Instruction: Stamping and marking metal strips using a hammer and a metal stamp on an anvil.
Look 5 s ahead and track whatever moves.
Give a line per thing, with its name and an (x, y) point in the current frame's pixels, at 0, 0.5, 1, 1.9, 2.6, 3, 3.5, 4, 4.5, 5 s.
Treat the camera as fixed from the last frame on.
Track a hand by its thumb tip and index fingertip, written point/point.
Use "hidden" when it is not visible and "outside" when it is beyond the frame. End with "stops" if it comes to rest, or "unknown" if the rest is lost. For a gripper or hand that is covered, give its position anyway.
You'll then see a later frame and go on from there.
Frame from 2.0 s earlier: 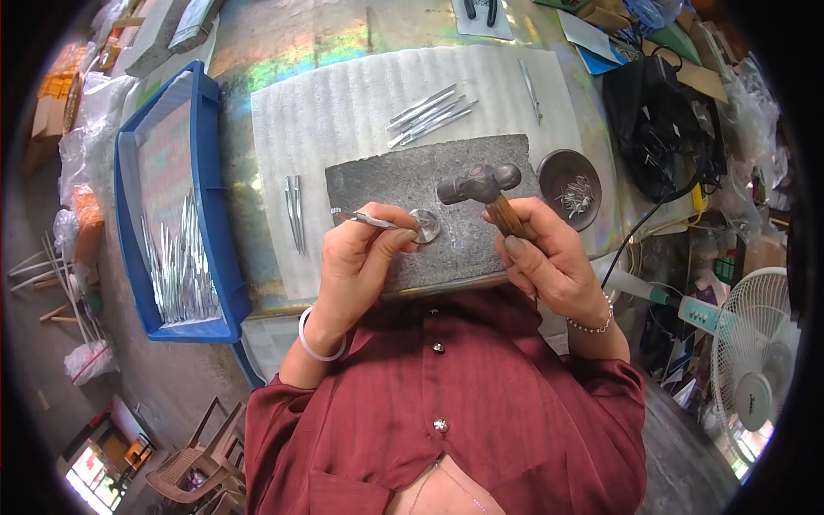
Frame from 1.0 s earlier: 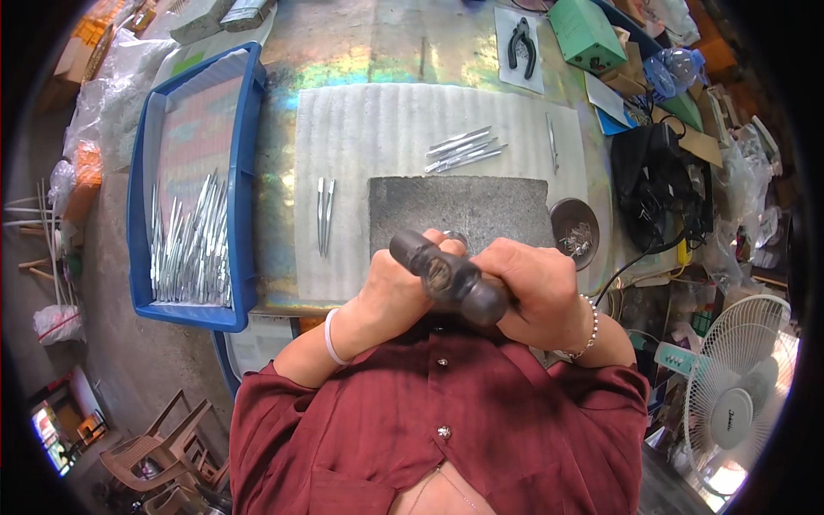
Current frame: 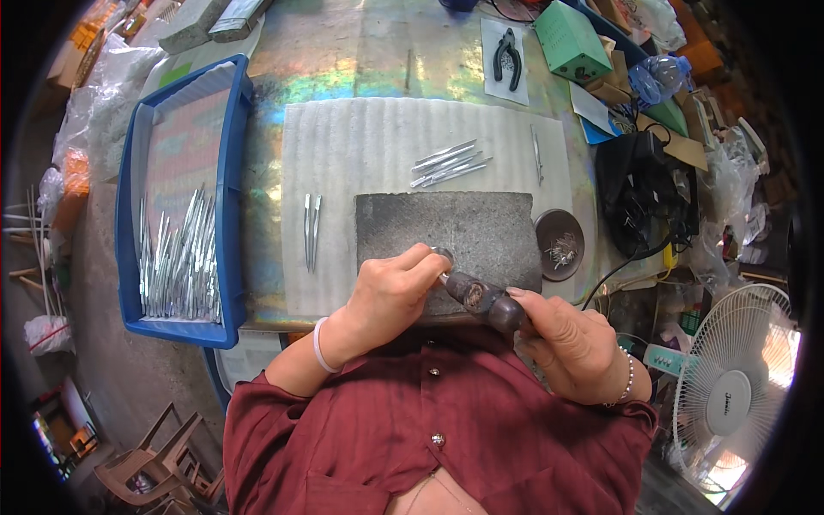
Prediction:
ball-peen hammer with wooden handle: (492, 306) (617, 432) (511, 234) (500, 233) stops
flat tapered metal strip: (443, 276) (451, 278) (364, 228) (371, 247) (440, 263) (431, 281) (440, 287) (442, 292) (435, 314) (444, 314)
metal compass leg with small screws: (537, 153) (537, 153) (537, 153) hidden (466, 296) (453, 281) (450, 288) (453, 288) (446, 314) (457, 313)
left hand: (434, 277)/(442, 270) (438, 281)/(449, 273) (385, 240)/(409, 243) (388, 258)/(399, 239) (434, 283)/(448, 253) (427, 298)/(430, 278) (435, 311)/(434, 297) (443, 313)/(440, 308) (444, 294)/(434, 294) (464, 293)/(445, 295)
right hand: (521, 345)/(516, 290) (562, 380)/(578, 351) (520, 267)/(524, 227) (536, 143)/(542, 128) (472, 288)/(458, 266) (444, 290)/(447, 274) (441, 297)/(448, 285) (448, 295)/(450, 290) (448, 252)/(456, 268) (467, 249)/(469, 265)

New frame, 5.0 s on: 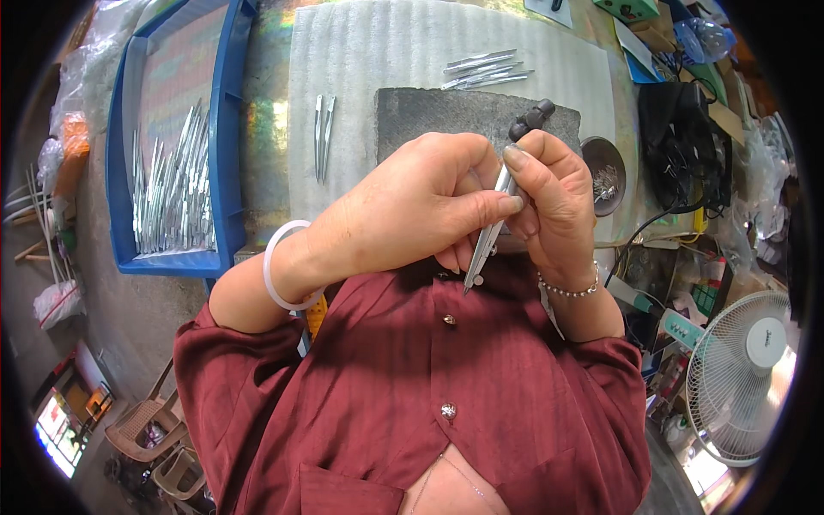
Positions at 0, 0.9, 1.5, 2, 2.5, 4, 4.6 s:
flat tapered metal strip: (487, 229) (477, 259) (534, 235) (503, 233) (450, 252) (524, 222) (525, 226)
metal compass leg with small screws: (494, 233) (482, 262) (535, 240) (507, 238) (460, 257) (527, 228) (528, 231)
left hand: (515, 204)/(489, 205) (492, 217)/(480, 237) (555, 204)/(537, 223) (526, 192)/(509, 215) (468, 208)/(457, 236) (551, 187)/(527, 207) (553, 193)/(529, 209)
right hand: (518, 151)/(519, 172) (506, 186)/(506, 206) (565, 171)/(557, 183) (537, 165)/(534, 182) (487, 175)/(485, 193) (563, 161)/(555, 173) (571, 168)/(555, 172)

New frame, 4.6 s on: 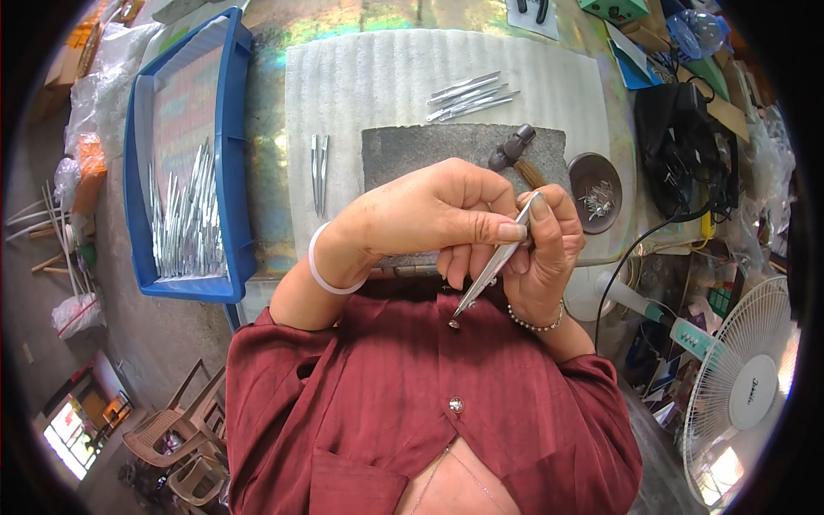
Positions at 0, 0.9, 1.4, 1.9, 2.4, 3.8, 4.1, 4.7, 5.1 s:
flat tapered metal strip: (494, 259) (475, 239) (455, 225) (346, 262) (343, 262) (391, 236) (391, 238) (420, 219) (441, 209)
metal compass leg with small screws: (501, 263) (483, 242) (464, 227) (356, 262) (353, 261) (401, 237) (401, 239) (432, 221) (451, 212)
left hand: (520, 227)/(500, 242) (480, 193)/(475, 218) (450, 180)/(453, 209) (336, 228)/(346, 244) (339, 233)/(343, 242) (386, 200)/(391, 211) (390, 199)/(392, 210) (426, 182)/(423, 194) (451, 170)/(444, 183)
right hand: (542, 198)/(528, 202) (502, 168)/(501, 188) (477, 150)/(477, 171) (345, 191)/(357, 203) (341, 187)/(350, 202) (396, 158)/(398, 175) (401, 156)/(403, 174) (434, 139)/(438, 158) (459, 132)/(463, 151)

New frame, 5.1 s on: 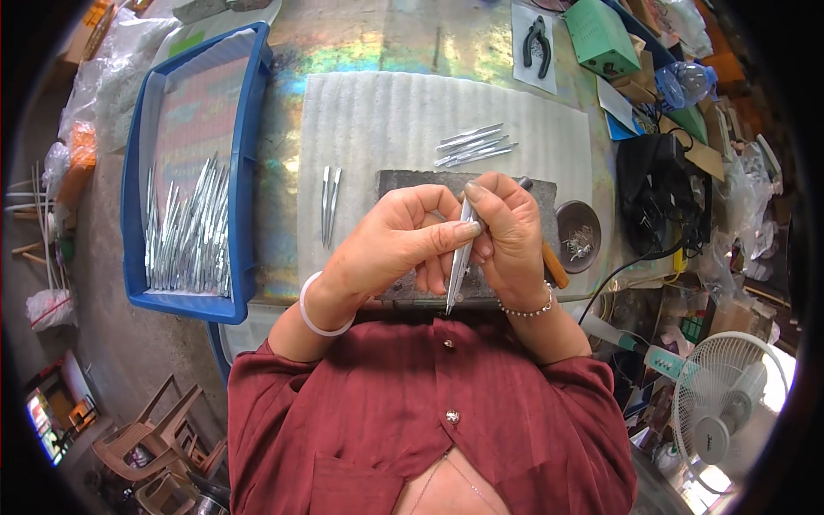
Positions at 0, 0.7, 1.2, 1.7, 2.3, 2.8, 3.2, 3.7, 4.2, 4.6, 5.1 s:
ball-peen hammer with wooden handle: (545, 250) (545, 250) (531, 227) (528, 227) (527, 231) (522, 236) (465, 286) (534, 277) (526, 307) (521, 303) (574, 400)
flat tapered metal strip: (458, 254) (386, 232) (398, 230) (417, 229) (421, 234) (456, 274) (463, 271) (472, 267) stops
metal compass leg with small screws: (465, 256) (570, 146) (563, 139) stops
left hand: (472, 222)/(461, 231) (401, 239)/(392, 228) (425, 251)/(423, 241) (447, 247)/(446, 240) (442, 247)/(446, 240) (442, 259)/(464, 247) (460, 279)/(467, 261) (451, 262)/(466, 254) stops
right hand: (477, 187)/(479, 204) (565, 106)/(568, 113) (542, 242)/(549, 212) (535, 252)/(544, 223) (534, 252)/(539, 229) (503, 282)/(509, 242) (470, 303)/(467, 285) (542, 326)/(551, 277) (541, 343)/(554, 294) (542, 341)/(553, 291) (552, 349)/(554, 307)

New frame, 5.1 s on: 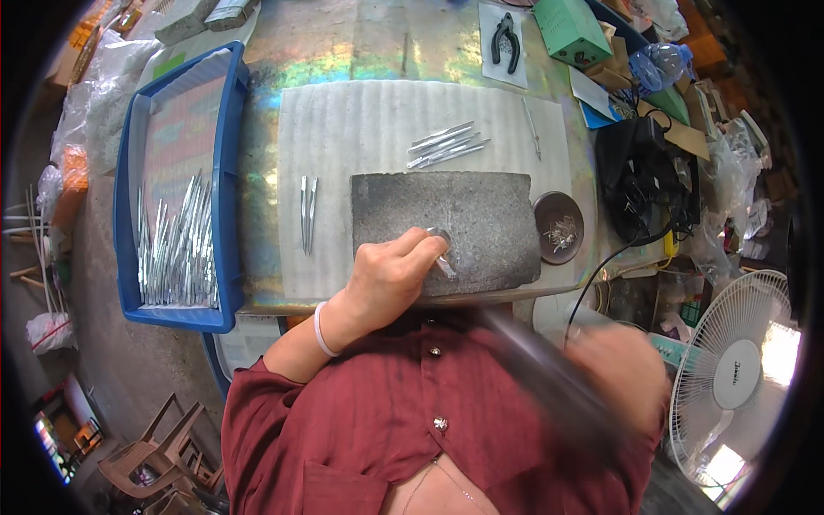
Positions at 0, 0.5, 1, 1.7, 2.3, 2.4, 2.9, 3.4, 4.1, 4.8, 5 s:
ball-peen hammer with wooden handle: (556, 386) (506, 218) (498, 211) stops
flat tapered metal strip: (443, 264) (362, 214) (376, 215) (404, 241) (428, 242) (425, 243) (438, 249) (440, 244) (429, 288) (454, 303) (464, 301)
metal compass leg with small screws: (532, 127) (532, 127) (540, 146) (556, 185) (460, 272) (453, 268) (450, 243) (448, 237) (425, 292) (460, 302) (470, 301)
left hand: (426, 259)/(440, 252) (390, 229)/(403, 230) (400, 236)/(403, 208) (407, 250)/(425, 236) (422, 264)/(433, 244) (421, 266)/(432, 249) (431, 272)/(432, 257) (437, 271)/(436, 264) (446, 258)/(431, 271) (474, 282)/(460, 284) (485, 281)/(472, 284)
right hand: (530, 337)/(523, 292) (516, 249)/(518, 207) (533, 135)/(541, 120) (555, 157)/(544, 170) (465, 245)/(445, 239) (461, 247)/(442, 240) (438, 256)/(439, 239) (443, 253)/(443, 244) (443, 220)/(455, 239) (475, 243)/(479, 258) (492, 241)/(493, 254)

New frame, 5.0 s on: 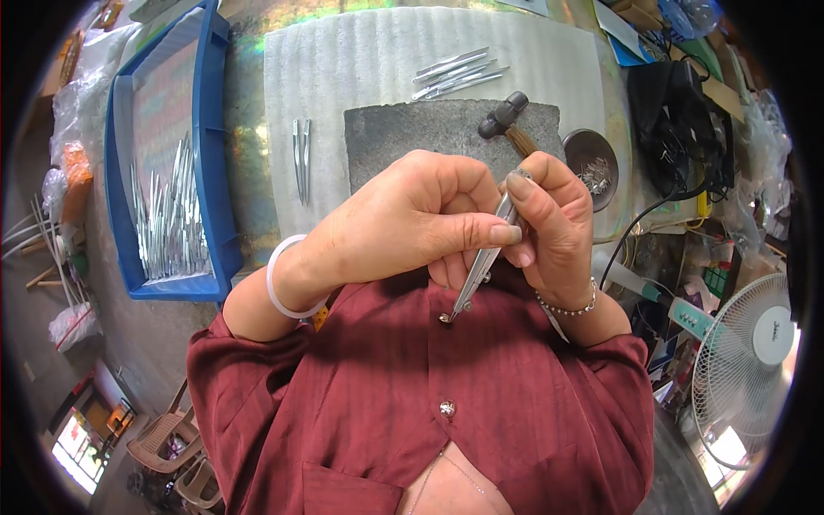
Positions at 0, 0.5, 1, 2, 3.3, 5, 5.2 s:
flat tapered metal strip: (483, 254) (476, 240) (468, 227) (354, 170) (351, 260) (410, 241) (411, 245)
metal compass leg with small screws: (489, 257) (489, 245) (476, 233) (577, 76) (564, 62) stops
right hand: (518, 178)/(518, 195) (518, 163)/(519, 186) (508, 156)/(509, 177) (565, 41)/(571, 39) (336, 221)/(351, 228) (397, 195)/(406, 210) (397, 200)/(406, 215)

